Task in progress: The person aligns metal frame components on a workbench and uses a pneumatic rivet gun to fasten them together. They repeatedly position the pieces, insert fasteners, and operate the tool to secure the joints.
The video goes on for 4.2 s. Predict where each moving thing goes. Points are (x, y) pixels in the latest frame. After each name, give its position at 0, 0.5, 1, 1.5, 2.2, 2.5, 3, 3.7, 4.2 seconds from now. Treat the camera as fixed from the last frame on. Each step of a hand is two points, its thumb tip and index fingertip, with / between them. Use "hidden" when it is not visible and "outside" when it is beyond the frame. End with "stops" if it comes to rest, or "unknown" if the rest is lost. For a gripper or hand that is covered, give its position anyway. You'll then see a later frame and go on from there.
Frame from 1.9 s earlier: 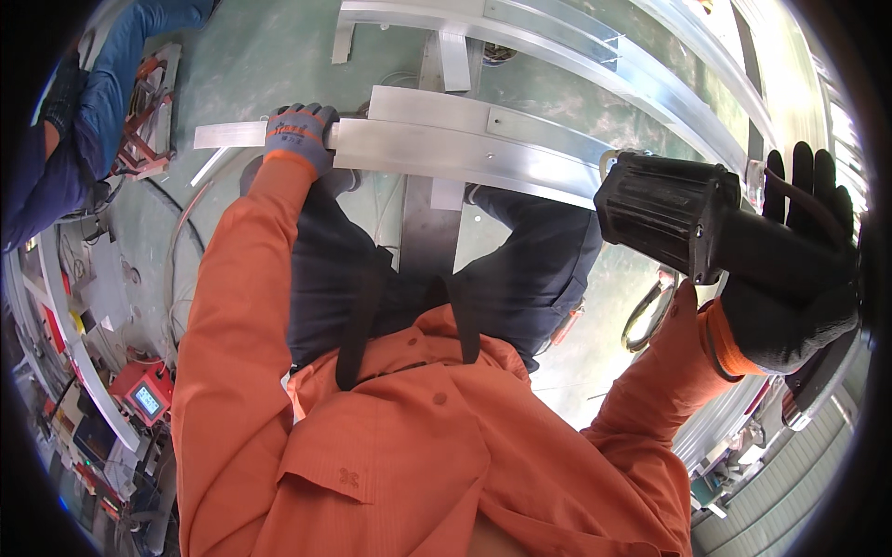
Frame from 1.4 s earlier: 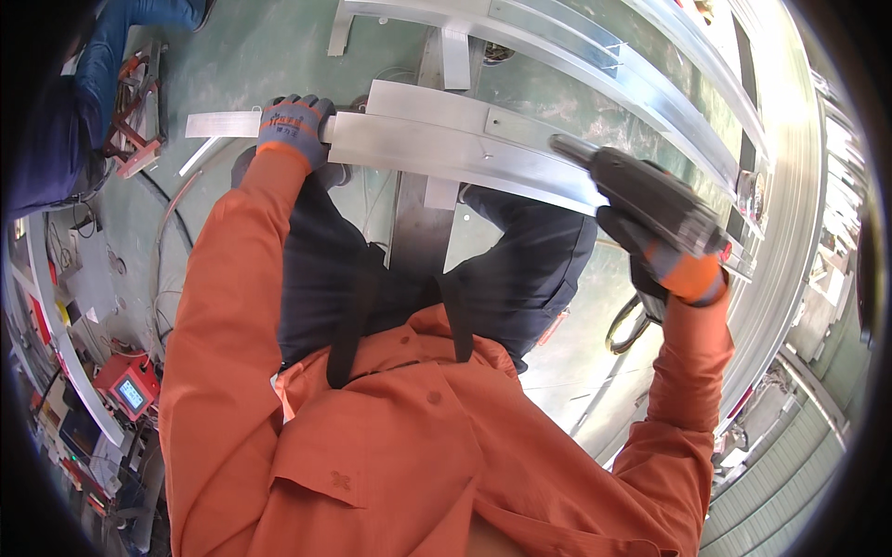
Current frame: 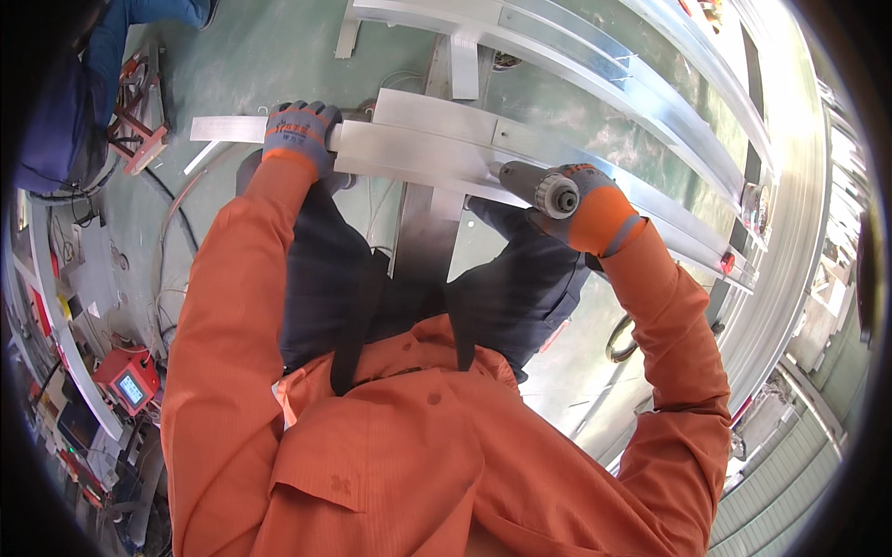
black pneumatic rivet gun: (546, 195) (533, 182) (638, 187) (673, 201) (674, 234) stops
narrow flat aluminum strip: (258, 130) (255, 133) (255, 132) (246, 133) (244, 127) (238, 134) (239, 131) (236, 133) (313, 121)
left hand: (320, 151)/(328, 122) (318, 153)/(322, 123) (315, 152)/(321, 124) (307, 150)/(315, 119) (300, 141)/(304, 120) (295, 144)/(301, 121) (299, 147)/(308, 119) (189, 152)/(192, 120) (233, 160)/(228, 124)
right hand: (531, 213)/(542, 201) (536, 207)/(539, 197) (602, 195)/(605, 176) (670, 209)/(672, 190) (646, 215)/(651, 183) (646, 240)/(645, 189) (660, 237)/(682, 198) (568, 171)/(562, 139) (571, 160)/(576, 132)

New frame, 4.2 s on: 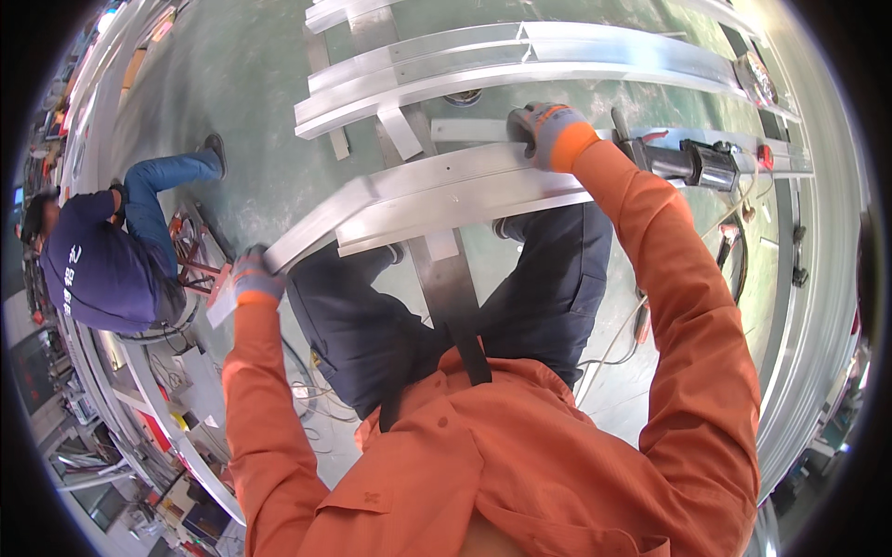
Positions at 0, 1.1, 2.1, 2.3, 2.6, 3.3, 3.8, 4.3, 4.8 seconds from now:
narrow flat aluminum strip: (314, 227) (314, 218) (244, 245) (250, 243) (254, 239) (281, 233) (301, 218) (288, 226) (288, 224)
left hand: (279, 273)/(264, 248) (304, 235)/(297, 215) (205, 271)/(199, 254) (210, 267)/(207, 250) (216, 265)/(211, 246) (248, 252)/(245, 228) (285, 224)/(277, 207) (352, 190)/(337, 176) (350, 190)/(338, 177)
right hand: (530, 153)/(524, 126) (395, 200)/(385, 178) (268, 238)/(261, 227) (281, 236)/(278, 229) (285, 235)/(282, 227) (373, 283)/(351, 252) (479, 298)/(472, 266) (487, 286)/(482, 250) (662, 133)/(671, 103)

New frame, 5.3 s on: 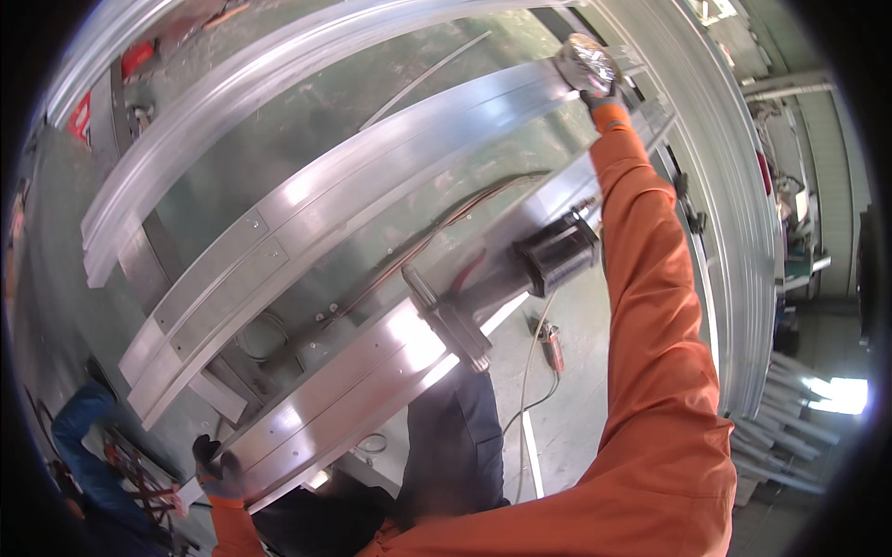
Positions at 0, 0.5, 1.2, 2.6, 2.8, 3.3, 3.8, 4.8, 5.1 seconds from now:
narrow flat aluminum strip: (188, 493) (190, 494) (192, 497) (196, 499) (196, 493) (209, 460) (205, 458) (209, 463) (211, 464)
round tin of rivets: (585, 65) (559, 62) (420, 125) (405, 154) (405, 154) (405, 154) (405, 154) (405, 154) hidden
silver blind rivet: hidden hidden hidden (400, 225) (393, 349) hidden hidden (402, 442) (407, 442)
small bunch of silver blind rivets: hidden hidden hidden (402, 223) (396, 355) (385, 387) (370, 397) stops
left hand: (220, 451)/(208, 436) (223, 463)/(202, 443) (221, 456)/(197, 432) (227, 445)/(197, 428) (226, 438)/(201, 421) (205, 485)/(185, 456) (199, 478)/(186, 462) (207, 481)/(190, 466) (215, 477)/(200, 460)
right hand: (574, 84)/(606, 75) (575, 72)/(588, 79) (473, 147)/(473, 120) (413, 213)/(402, 208) (411, 339)/(401, 329) (394, 373)/(388, 355) (370, 423)/(360, 409) (422, 437)/(423, 436) (426, 439)/(426, 434)

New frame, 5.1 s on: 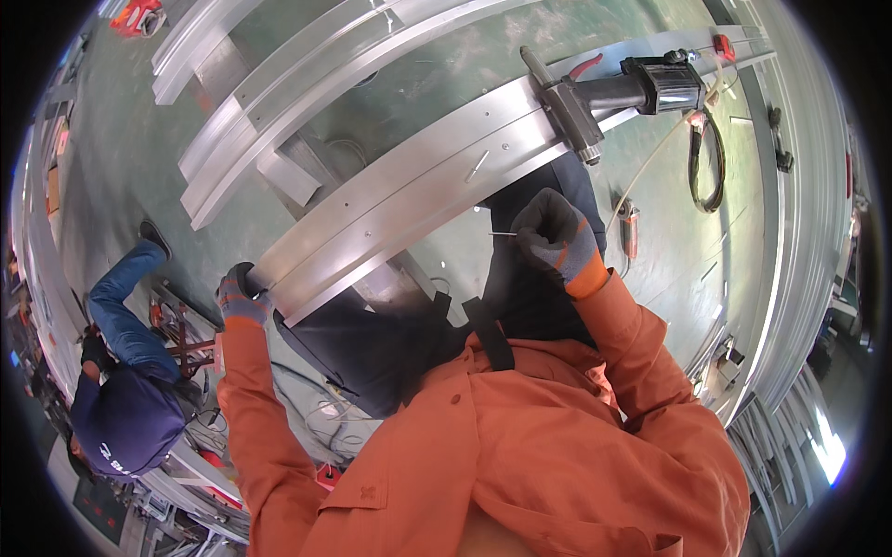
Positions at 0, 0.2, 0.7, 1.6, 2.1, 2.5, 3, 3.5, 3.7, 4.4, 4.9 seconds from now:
silver blind rivet: (503, 234) (515, 210) (513, 123) (516, 119) (519, 120) (518, 119) (513, 111) (502, 111) (502, 110) (473, 119) (450, 126)
left hand: (265, 289)/(252, 269) (265, 292)/(252, 271) (258, 297)/(250, 274) (251, 299)/(247, 275) (250, 300)/(245, 276) (249, 302)/(244, 280) (247, 302)/(242, 280) (246, 301)/(239, 278) (247, 300)/(239, 277) (252, 296)/(242, 273) (269, 286)/(260, 263)
right hand: (524, 235)/(527, 226) (534, 216)/(524, 208) (525, 140)/(518, 124) (517, 127)/(513, 118) (515, 128)/(515, 118) (514, 127)/(513, 118) (509, 121)/(506, 111) (504, 119)/(498, 110) (505, 117)/(499, 108) (488, 132)/(494, 94) (623, 112)/(582, 65)

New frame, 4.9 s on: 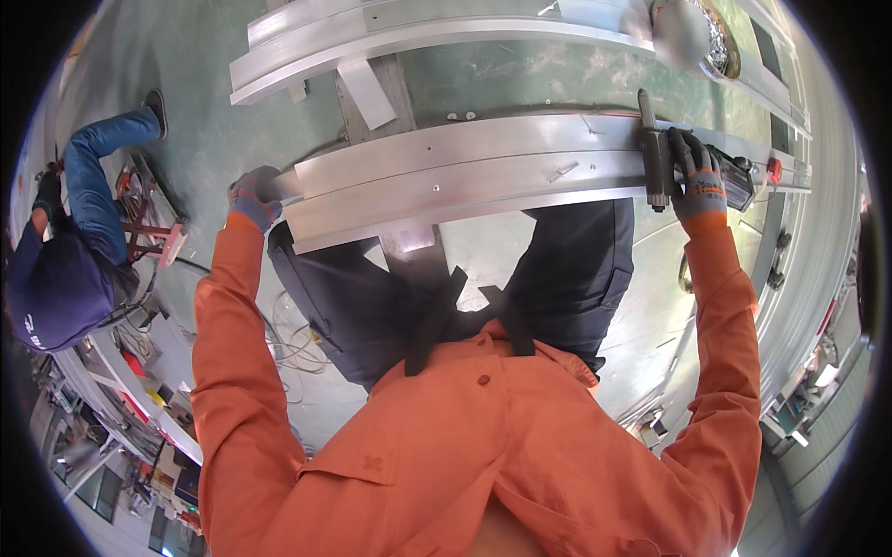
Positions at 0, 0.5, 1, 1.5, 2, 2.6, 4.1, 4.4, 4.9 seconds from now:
black pneumatic rivet gun: (683, 160) (710, 167) (696, 174) (689, 173) (680, 181) (687, 175) (624, 123) (620, 117) (615, 109)
narrow flat aluminum strip: (286, 185) (291, 185) (293, 182) (295, 181) (299, 179) (299, 181) (302, 181) (302, 179) (313, 170)
left hand: (270, 201)/(270, 172) (273, 202)/(273, 176) (268, 201)/(267, 172) (272, 202)/(269, 170) (273, 201)/(267, 169) (277, 201)/(267, 172) (294, 183)/(297, 166) stops
right hand: (683, 185)/(673, 133) (696, 171)/(683, 130) (665, 173)/(663, 141) (660, 172)/(656, 143) (647, 184)/(646, 150) (656, 176)/(654, 148) (606, 151)/(594, 122) (610, 146)/(599, 120) (614, 139)/(606, 117)

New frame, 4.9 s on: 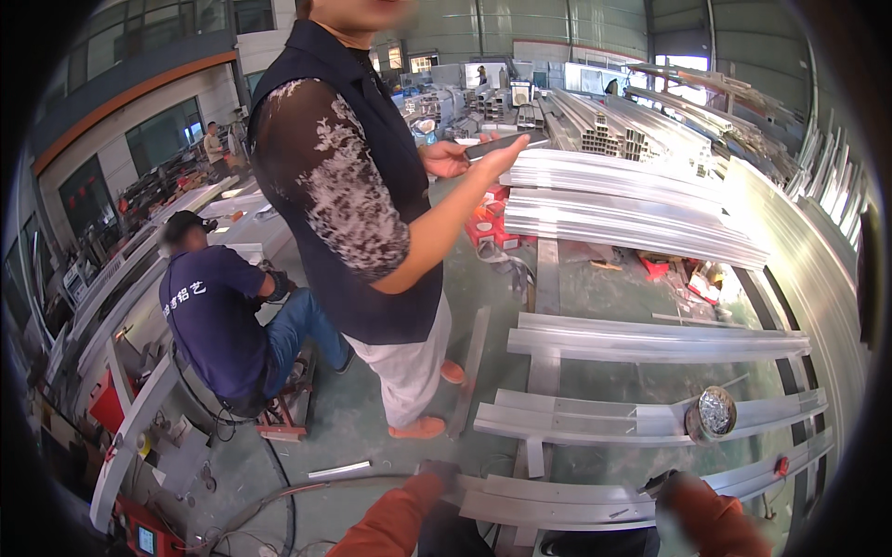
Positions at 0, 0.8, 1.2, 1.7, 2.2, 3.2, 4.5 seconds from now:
black pneumatic rivet gun: (659, 485) (664, 489) (661, 487) (663, 486) (659, 488) (692, 475) (704, 492)
narrow flat aluminum strip: (464, 486) (468, 487) (466, 485) (470, 486) (467, 482) (455, 481) (438, 482)
left hand: (452, 483)/(455, 475) (454, 484)/(455, 475) (448, 486)/(452, 476) (452, 485)/(455, 475) (453, 484)/(457, 472) (440, 486)/(447, 474) (435, 488)/(438, 476)
right hand: (655, 504)/(653, 491) (649, 508)/(649, 499) (650, 504)/(650, 496) (654, 503)/(654, 496) (653, 512)/(656, 508) (680, 484)/(681, 473) (683, 496)/(678, 481)

